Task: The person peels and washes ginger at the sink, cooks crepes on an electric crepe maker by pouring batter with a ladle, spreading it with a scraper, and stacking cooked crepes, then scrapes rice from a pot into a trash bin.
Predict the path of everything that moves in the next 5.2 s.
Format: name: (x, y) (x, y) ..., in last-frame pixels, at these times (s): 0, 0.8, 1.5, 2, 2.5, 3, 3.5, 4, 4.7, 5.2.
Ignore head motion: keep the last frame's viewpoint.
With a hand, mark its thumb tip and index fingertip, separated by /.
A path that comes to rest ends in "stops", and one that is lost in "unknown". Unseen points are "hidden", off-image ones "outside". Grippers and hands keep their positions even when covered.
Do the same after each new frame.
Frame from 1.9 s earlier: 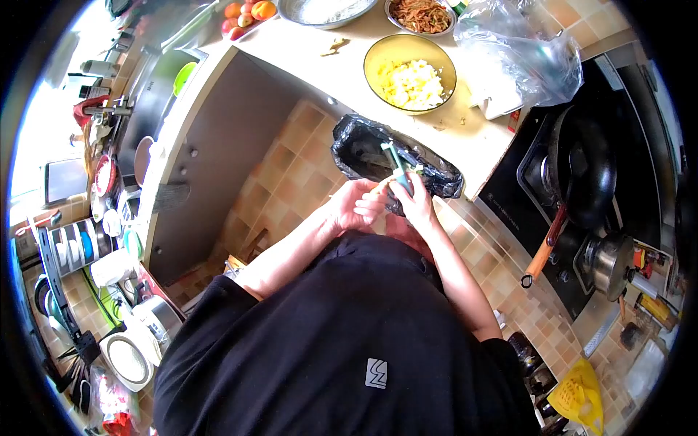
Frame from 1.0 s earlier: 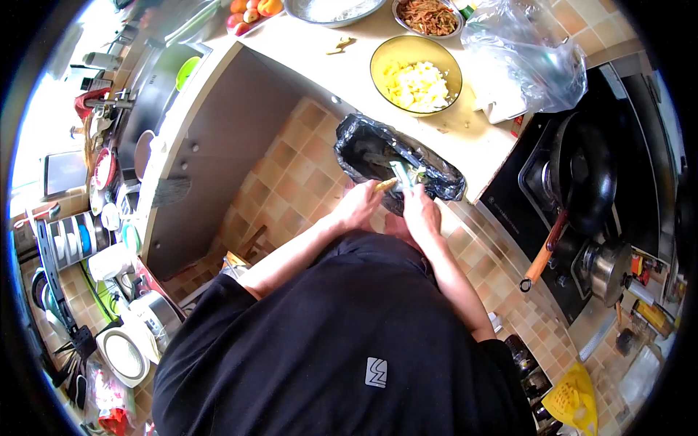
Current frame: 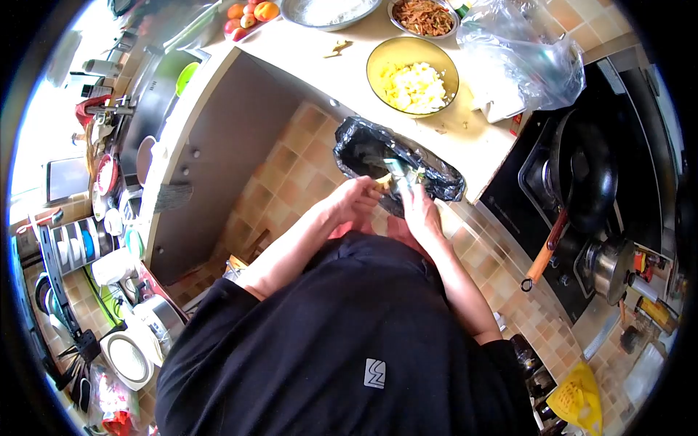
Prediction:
teal vegetable peeler: (399, 175) (407, 170) (415, 172) (392, 181) (409, 170) (409, 169) (393, 181) (400, 173) (404, 178) (401, 173)
left hand: (377, 185)/(387, 191) (392, 190)/(396, 180) (389, 183)/(388, 189) (381, 186)/(376, 179) (385, 191)/(382, 188) (371, 177)/(380, 174) (383, 197)/(390, 200) (380, 182)/(390, 191) (386, 191)/(393, 190) (390, 189)/(386, 194)
right hand: (406, 190)/(413, 191) (396, 187)/(402, 182) (418, 191)/(423, 190) (399, 198)/(406, 195) (409, 187)/(416, 187) (410, 187)/(410, 190) (404, 196)/(411, 195) (408, 188)/(411, 191) (412, 192)/(417, 191) (400, 189)/(403, 188)

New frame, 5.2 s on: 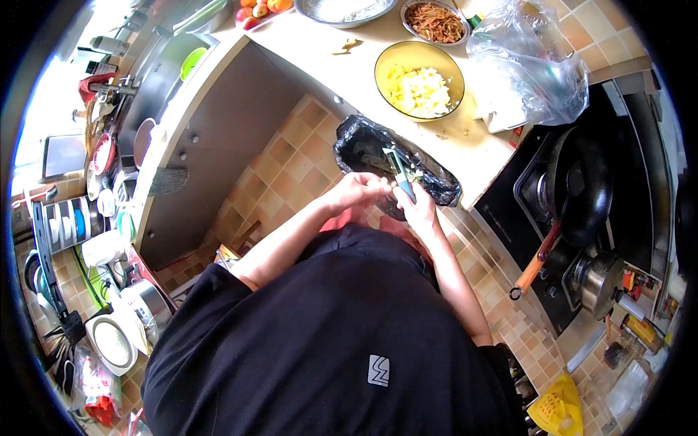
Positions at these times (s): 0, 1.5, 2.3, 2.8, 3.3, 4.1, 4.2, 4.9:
teal vegetable peeler: (400, 174) (445, 163) (445, 163) hidden hidden hidden hidden hidden
knobby piece of ginger: (387, 186) (337, 184) (181, 174) (138, 144) (132, 120) (148, 95) (153, 92) (164, 102)
left hand: (388, 190)/(383, 194) (332, 194)/(342, 194) (172, 180)/(182, 173) (135, 142)/(142, 139) (131, 118)/(134, 124) (147, 97)/(149, 91) (152, 96)/(156, 89) (164, 100)/(166, 100)
right hand: (397, 190)/(400, 190) (335, 201)/(343, 192) (186, 178)/(187, 172) (149, 111)/(152, 108) (158, 102)/(165, 99) (152, 53)/(149, 50) (140, 72)/(138, 68) (170, 96)/(173, 92)

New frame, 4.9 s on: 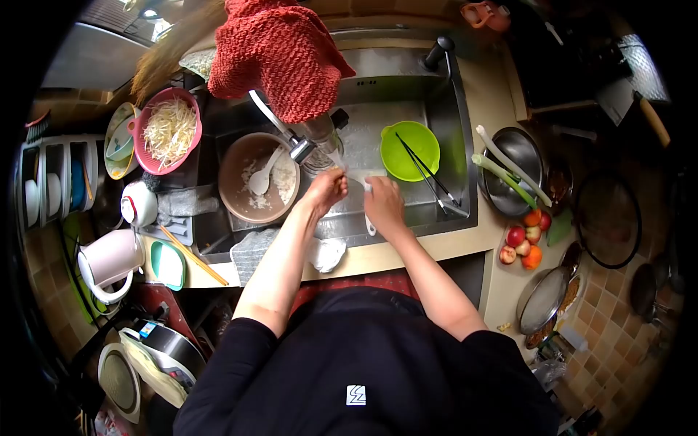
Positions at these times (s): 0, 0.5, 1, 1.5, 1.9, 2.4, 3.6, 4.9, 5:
knobby piece of ginger: (342, 171) (336, 156) (333, 164) (329, 175) (344, 162) hidden hidden hidden hidden
knobby piece of ginger: (505, 326) (505, 326) (508, 324) (360, 179) hidden hidden hidden hidden hidden
left hand: (345, 169)/(348, 171) (330, 147)/(346, 151) (340, 157)/(347, 156) (320, 161)/(330, 155) (329, 142)/(337, 145) (338, 147)/(344, 146) (346, 149)/(357, 146) (321, 152)/(344, 155) (324, 152)/(348, 157)
right hand: (367, 192)/(370, 184) (438, 228)/(442, 217) (502, 320)/(512, 322) (359, 161)/(349, 163) (333, 137)/(334, 151) (343, 147)/(353, 153) (355, 144)/(356, 149) (329, 166)/(334, 157) (331, 167)/(337, 167)

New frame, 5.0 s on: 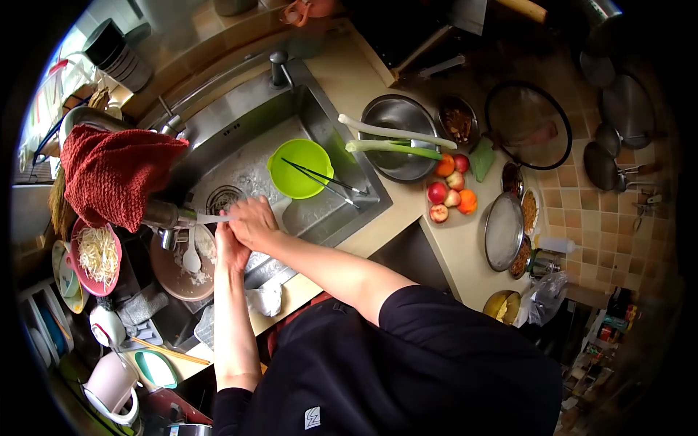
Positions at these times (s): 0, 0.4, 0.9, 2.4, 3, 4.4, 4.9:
knobby piece of ginger: hidden hidden (238, 231) (238, 221) hidden (257, 252) (332, 217)
left hand: (222, 211)/(244, 204) (206, 212)/(226, 225) (232, 211)/(239, 212) (226, 216)/(243, 216) (245, 198)/(249, 209) (270, 260)/(258, 249) (277, 270)/(260, 239)
right hand: (232, 222)/(239, 219) (225, 216)/(226, 226) (235, 201)/(228, 214) (237, 225)/(232, 207) (229, 169)/(226, 155) (276, 262)/(269, 245) (353, 226)/(355, 212)

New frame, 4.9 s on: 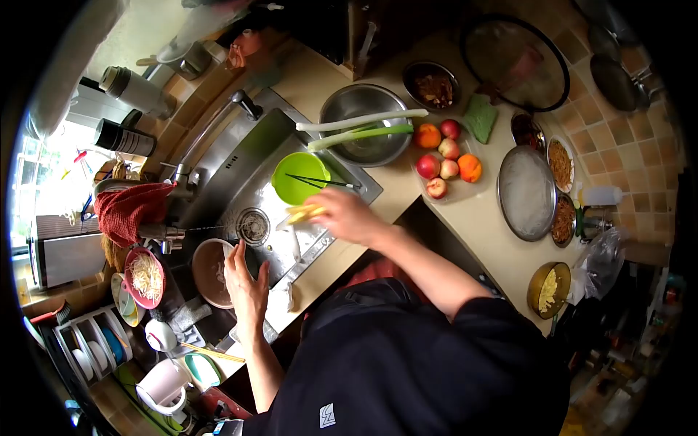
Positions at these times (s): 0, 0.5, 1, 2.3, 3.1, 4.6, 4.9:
knobby piece of ginger: (302, 214) (470, 145) (472, 147) (322, 181) hidden hidden hidden
left hand: (264, 267)/(241, 242) (301, 248)/(283, 224) (290, 262)/(270, 242) (236, 279)/(228, 262) (370, 375)/(364, 377) (439, 406)/(440, 406) (409, 431)/(407, 431)
right hand: (316, 218)/(314, 204) (475, 151)/(481, 143) (476, 148)/(479, 140) (280, 250)/(263, 243) (293, 339)/(284, 336) (359, 389)/(359, 384) (378, 346)/(380, 344)

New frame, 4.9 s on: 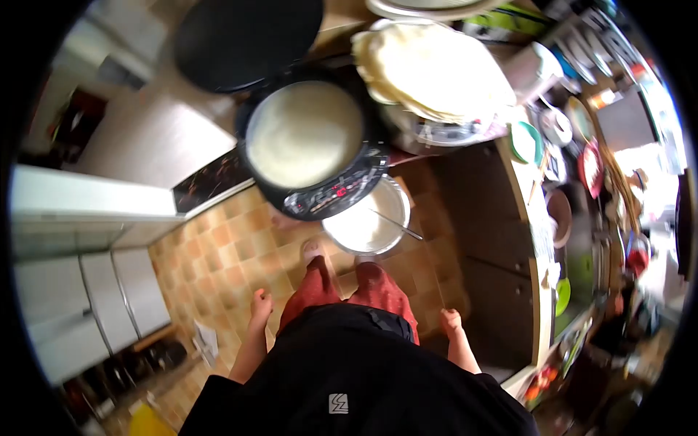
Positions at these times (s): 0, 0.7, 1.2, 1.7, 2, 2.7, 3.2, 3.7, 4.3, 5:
thin pale crepe: (433, 71) (433, 71) (433, 71) (432, 68) (426, 64) (429, 64) (426, 59) (424, 54) (427, 74) (427, 74)
left hand: (269, 295)/(263, 288) (250, 275)/(249, 270) (263, 299)/(258, 293) (279, 326)/(277, 330) (273, 323)/(273, 325) stops
right hand: (439, 310)/(436, 310) (408, 314)/(416, 312) (512, 147)/(516, 141) (460, 104)/(457, 93) (463, 65)/(463, 67) (459, 80)/(455, 71) (452, 32)/(448, 31) (454, 33)/(448, 40) (451, 102)/(443, 85) (521, 143)/(537, 150)

